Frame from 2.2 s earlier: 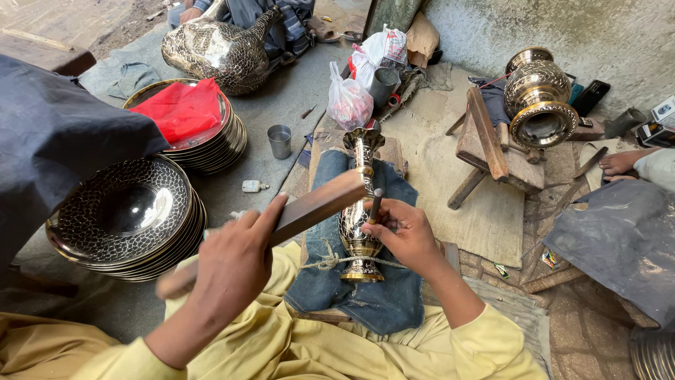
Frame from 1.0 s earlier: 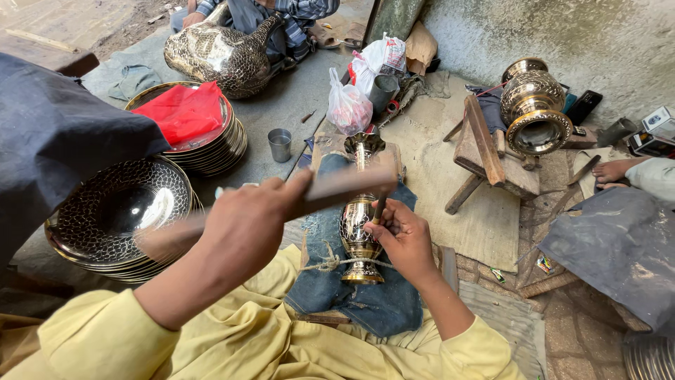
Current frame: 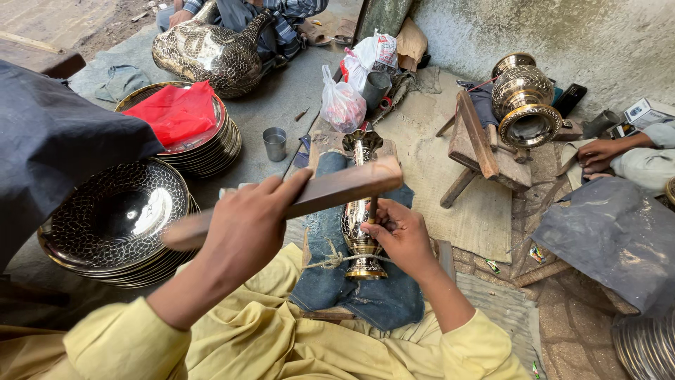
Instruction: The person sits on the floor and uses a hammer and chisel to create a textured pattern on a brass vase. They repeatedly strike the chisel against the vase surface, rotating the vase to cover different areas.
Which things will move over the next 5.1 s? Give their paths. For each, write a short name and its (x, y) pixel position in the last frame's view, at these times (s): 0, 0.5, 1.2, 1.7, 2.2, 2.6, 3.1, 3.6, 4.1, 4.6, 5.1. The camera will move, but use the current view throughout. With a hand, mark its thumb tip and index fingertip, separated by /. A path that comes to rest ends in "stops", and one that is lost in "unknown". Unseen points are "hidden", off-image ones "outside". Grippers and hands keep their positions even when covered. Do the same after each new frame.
long wooden mallet stick: (283, 204) (258, 238) (374, 136) (306, 167) (256, 215) (292, 150) (307, 156) (304, 192) (261, 216) (338, 127) (355, 128)
small metal chisel with red band: (372, 212) (396, 206) (409, 217) (385, 208) (385, 204) (379, 206) (389, 209) (411, 207) (380, 190) (388, 193) (402, 201)
left hand: (277, 212)/(302, 173) (262, 238)/(286, 208) (405, 153)/(404, 153) (301, 180)/(326, 144) (273, 212)/(289, 199) (294, 174)/(300, 127) (317, 159)/(334, 152) (296, 204)/(319, 171) (266, 213)/(291, 199) (328, 138)/(348, 124) (374, 145)/(379, 145)
right hand: (364, 226)/(366, 211) (376, 219)/(385, 203) (384, 221)/(403, 217) (370, 225)/(378, 207) (371, 222)/(377, 194) (368, 224)/(370, 199) (372, 221)/(383, 203) (391, 215)/(406, 199) (369, 206)/(374, 183) (373, 207)/(383, 190) (380, 210)/(398, 205)

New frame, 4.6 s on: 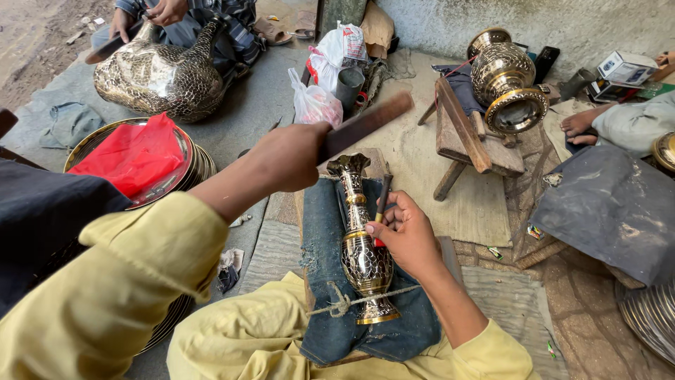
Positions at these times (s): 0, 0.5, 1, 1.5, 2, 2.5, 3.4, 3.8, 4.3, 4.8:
long wooden mallet stick: (316, 150) (335, 149) (347, 149) (395, 149) (341, 151) (247, 224) (230, 258) (248, 230) (247, 267) (255, 294)
small metal chisel with red band: (381, 208) (397, 214) (406, 222) (409, 223) (399, 215) (362, 216) (361, 214) (352, 209) (339, 223) (348, 246)
left hand: (307, 164)/(326, 144) (359, 164)/(365, 161) (370, 164)/(377, 163) (374, 157)/(398, 132) (325, 164)/(340, 143) (245, 235)/(268, 196) (238, 261)/(260, 219) (252, 239)/(269, 187) (259, 279)/(248, 226) (261, 294)/(253, 252)
right hand: (367, 225)/(375, 205) (376, 227)/(394, 220) (379, 227)/(401, 223) (382, 227)/(404, 223) (379, 234)/(393, 219) (363, 240)/(354, 222) (358, 234)/(352, 205) (353, 237)/(344, 209) (354, 250)/(336, 224) (365, 261)/(346, 247)

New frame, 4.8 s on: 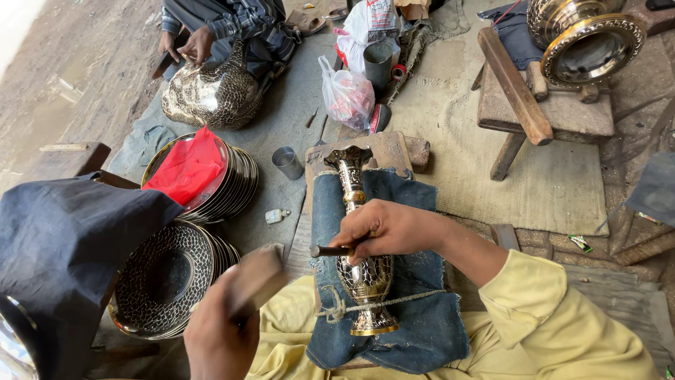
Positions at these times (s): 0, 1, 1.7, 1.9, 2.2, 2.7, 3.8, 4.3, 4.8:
long wooden mallet stick: (237, 304) (248, 190) (289, 165) (245, 249) (243, 219) (271, 152) (257, 187) (244, 237) (260, 181)
small metal chisel with red band: (334, 251) (374, 203) (396, 205) (376, 207) (373, 209) (378, 210) (403, 218) (393, 207) (380, 205)
left hand: (250, 302)/(227, 266) (250, 201)/(282, 161) (301, 168)/(318, 157) (258, 247)/(280, 229) (250, 236)/(254, 202) (278, 182)/(277, 137) (284, 182)/(304, 171) (268, 233)/(281, 227) (267, 189)/(286, 170)
right hand: (355, 267)/(333, 253) (366, 228)/(367, 202) (379, 226)/(392, 200) (372, 236)/(368, 207) (370, 236)/(368, 210) (370, 236)/(370, 209) (382, 240)/(396, 217) (375, 228)/(386, 207) (370, 229)/(374, 210)

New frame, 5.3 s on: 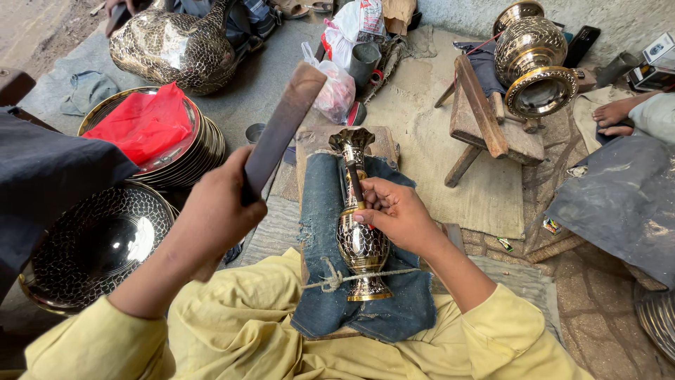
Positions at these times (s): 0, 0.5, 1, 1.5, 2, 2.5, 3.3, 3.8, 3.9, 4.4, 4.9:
long wooden mallet stick: (256, 174) (244, 208) (249, 215) (351, 146) (414, 187) (394, 192) (289, 337) hidden hidden hidden (279, 343)
small metal chisel with red band: (358, 194) (353, 199) (392, 207) (413, 226) (423, 226) (433, 227) (422, 222) (439, 234) (443, 231) (445, 250) (406, 220)
slender engraved brass vase: (360, 218) (360, 218) (360, 218) (360, 218) (360, 218) (360, 218) (360, 218) (360, 216) (361, 215) (354, 240) (354, 240)
left hand: (256, 208)/(268, 156) (250, 211)/(260, 166) (261, 213)/(278, 194) (396, 180)/(399, 176) (440, 222)/(460, 188) (365, 203)/(405, 171) (294, 325)/(295, 293) (383, 302)/(390, 272) (391, 304)/(388, 289) (317, 316)/(328, 285) (279, 355)/(272, 328)
right hand: (354, 215)/(351, 195) (352, 220)/(348, 197) (374, 222)/(386, 206) (386, 227)/(405, 222) (396, 233)/(410, 230) (412, 224)/(429, 216) (394, 227)/(407, 209) (416, 231)/(428, 220) (420, 230)/(433, 218) (426, 260)/(437, 236) (390, 242)/(395, 209)

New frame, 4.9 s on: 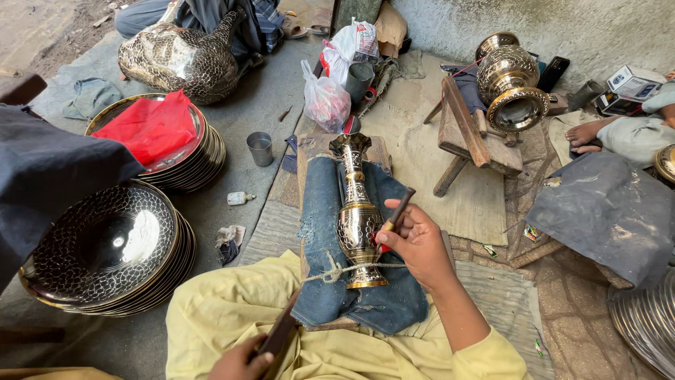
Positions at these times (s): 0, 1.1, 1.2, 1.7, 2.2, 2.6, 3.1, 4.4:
long wooden mallet stick: (269, 346) (272, 227) (269, 226) (321, 178) (315, 189) (270, 220) (286, 284) (250, 226)
small metal chisel with red band: (395, 215) (369, 218) (374, 219) (398, 222) (387, 213) (365, 218) (330, 221) (354, 212)
left hand: (268, 359)/(262, 332) (259, 244)/(291, 188) (266, 235)/(303, 181) (327, 183)/(363, 142) (308, 193)/(347, 140) (265, 233)/(286, 175) (286, 309)/(277, 255) (249, 244)/(253, 188)
right hand: (381, 236)/(385, 206) (362, 236)/(366, 218) (361, 234)/(367, 220) (372, 227)/(394, 222) (367, 225)/(381, 215) (359, 230)/(363, 214) (341, 237)/(321, 213) (353, 231)/(351, 205)

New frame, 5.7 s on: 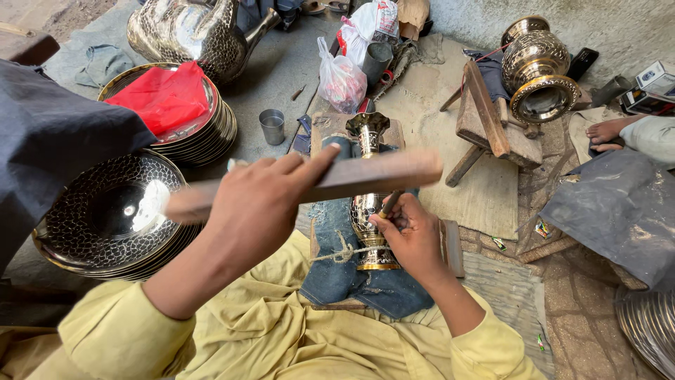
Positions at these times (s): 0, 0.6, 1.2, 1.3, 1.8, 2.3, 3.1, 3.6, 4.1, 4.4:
long wooden mallet stick: (304, 185) (266, 255) (262, 191) (295, 174) (347, 192) (293, 166) (345, 101) (302, 119) (253, 188) (294, 107)
small metal chisel with red band: (387, 208) (425, 159) (392, 163) (417, 156) (414, 164) (391, 167) (403, 173) (389, 167) (389, 169) (398, 169)
left hand: (295, 195)/(328, 142) (270, 263)/(284, 215) (270, 192)/(298, 172) (292, 191)/(305, 166) (373, 201)/(361, 177) (306, 191)/(301, 161) (350, 104)/(370, 104) (303, 124)/(337, 106) (262, 186)/(292, 166) (302, 114)/(332, 96)
right hand: (373, 218)/(384, 210) (406, 171)/(415, 154) (377, 181)/(387, 159) (395, 167)/(409, 150) (395, 166)/(408, 158) (378, 188)/(382, 159) (383, 185)/(398, 170) (374, 187)/(384, 168) (374, 185)/(383, 159) (378, 182)/(392, 163)

